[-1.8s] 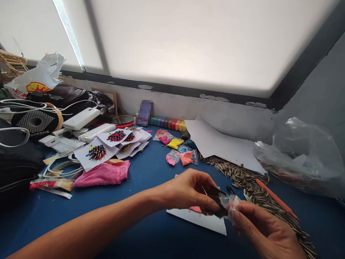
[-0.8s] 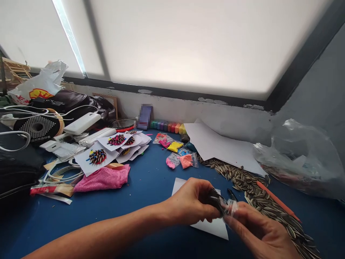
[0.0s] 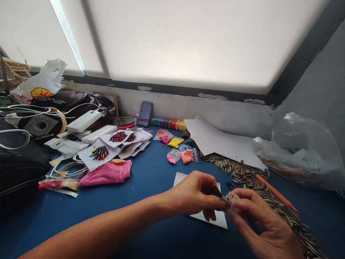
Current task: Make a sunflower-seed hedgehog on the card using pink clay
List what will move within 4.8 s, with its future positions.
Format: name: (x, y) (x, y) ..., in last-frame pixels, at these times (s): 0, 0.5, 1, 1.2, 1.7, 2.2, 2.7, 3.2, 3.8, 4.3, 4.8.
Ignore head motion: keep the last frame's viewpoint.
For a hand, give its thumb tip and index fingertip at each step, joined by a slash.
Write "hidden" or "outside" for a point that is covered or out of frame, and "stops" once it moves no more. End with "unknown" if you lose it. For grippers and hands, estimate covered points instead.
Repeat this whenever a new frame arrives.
small clear bag of black clay: (225, 199) (218, 194) (188, 178) (185, 162) (179, 173) (169, 174) (167, 180) (169, 186) (169, 190) stops
white card with pink clay hedgehog: (204, 214) (204, 214) (204, 214) (204, 214) (204, 214) (204, 214) (204, 214) (188, 195) (196, 206) (201, 208) (201, 208)
small black clay piece: hidden hidden (222, 204) (231, 209) (217, 216) hidden hidden hidden hidden (183, 201) (182, 200)
left hand: (241, 209)/(221, 204) (226, 194)/(218, 184) (200, 161)/(193, 172) (196, 153)/(186, 162) (191, 158)/(183, 166) (186, 165)/(186, 169) (176, 173)/(184, 176) (179, 180)/(182, 175) (180, 182)/(180, 184) stops
right hand: (225, 209)/(227, 211) (227, 211)/(222, 203) (234, 202)/(221, 201) (222, 208)/(226, 216) (216, 210)/(217, 235) (197, 191)/(203, 206) (192, 192)/(190, 194) (194, 195)/(193, 200) (194, 196)/(191, 200) (189, 201)/(187, 206) (190, 204)/(187, 208)

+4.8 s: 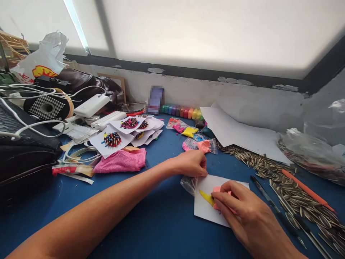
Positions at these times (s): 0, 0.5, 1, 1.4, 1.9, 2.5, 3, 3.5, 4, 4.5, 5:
small clear bag of black clay: (189, 184) (188, 184) (188, 184) (188, 184) (201, 181) (243, 182) (242, 183) (247, 179) (245, 183) (240, 186) (248, 186)
left hand: (203, 175)/(201, 176) (203, 175)/(202, 176) (203, 175)/(202, 176) (203, 175)/(202, 176) (222, 161)/(217, 165) (254, 186)/(244, 170) (237, 189)/(246, 174) (262, 188)/(247, 188) (260, 195)/(243, 190) (250, 200)/(235, 200) (253, 189)/(242, 195)
right hand: (218, 200)/(213, 202) (235, 210)/(213, 198) (235, 207)/(215, 193) (232, 209)/(211, 199) (231, 207)/(224, 208) (252, 186)/(249, 197) (255, 191)/(262, 200) (260, 189)/(257, 187) (247, 193)/(242, 185) (243, 198)/(238, 195) (250, 197)/(249, 196)

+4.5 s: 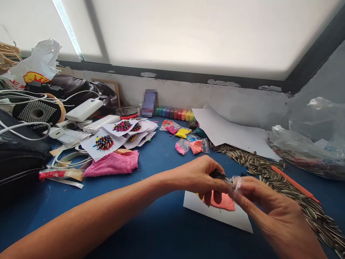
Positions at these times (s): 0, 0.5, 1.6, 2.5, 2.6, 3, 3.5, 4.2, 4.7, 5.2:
small clear bag of black clay: (228, 181) (234, 181) (183, 174) (179, 173) stops
white card with pink clay hedgehog: (217, 202) (217, 202) (217, 202) (212, 198) (211, 198) (209, 195) (213, 196) stops
small black clay piece: hidden hidden hidden (203, 189) (201, 189) hidden hidden hidden hidden (192, 189)
left hand: (236, 193)/(223, 195) (239, 182)/(229, 190) (193, 166)/(190, 166) (191, 173)/(189, 173) stops
right hand: (230, 193)/(227, 191) (236, 190)/(237, 190) (232, 192)/(240, 204) (206, 191)/(202, 197) (203, 188)/(200, 194) (197, 186)/(193, 191) (195, 186)/(192, 194) (200, 196)/(191, 195) (203, 195)/(190, 194) (214, 195)/(198, 187)

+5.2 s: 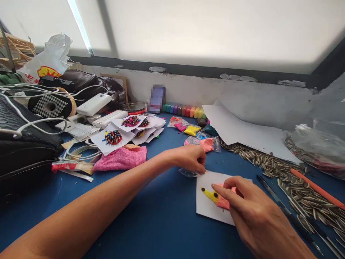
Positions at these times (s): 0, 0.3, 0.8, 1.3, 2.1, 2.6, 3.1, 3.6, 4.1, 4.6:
small clear bag of black clay: (188, 173) (188, 172) (188, 173) (212, 171) (210, 159) (236, 180) (246, 182) (244, 180) stops
left hand: (203, 173)/(200, 172) (202, 173)/(199, 172) (202, 173)/(199, 172) (229, 158)/(226, 167) (206, 152)/(210, 152) (235, 183)/(237, 173) (243, 187)/(242, 183) (241, 187)/(243, 183) (243, 187)/(247, 178) (246, 183)/(243, 165)
right hand: (230, 198)/(211, 189) (236, 207)/(221, 202) (232, 195)/(225, 193) (240, 197)/(231, 190) (259, 185)/(255, 194) (250, 189)/(249, 202) (258, 188)/(263, 195) (252, 192)/(244, 183) (252, 189)/(244, 186) (252, 191)/(244, 180)

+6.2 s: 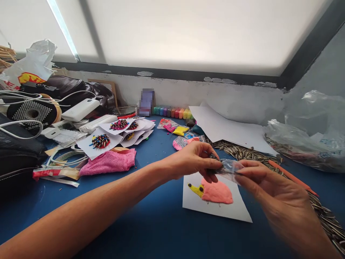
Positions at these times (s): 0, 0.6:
small clear bag of black clay: (226, 169) (203, 185)
left hand: (233, 166)/(220, 163) (242, 167)/(229, 183)
right hand: (237, 175)/(239, 175) (233, 179)/(231, 176)

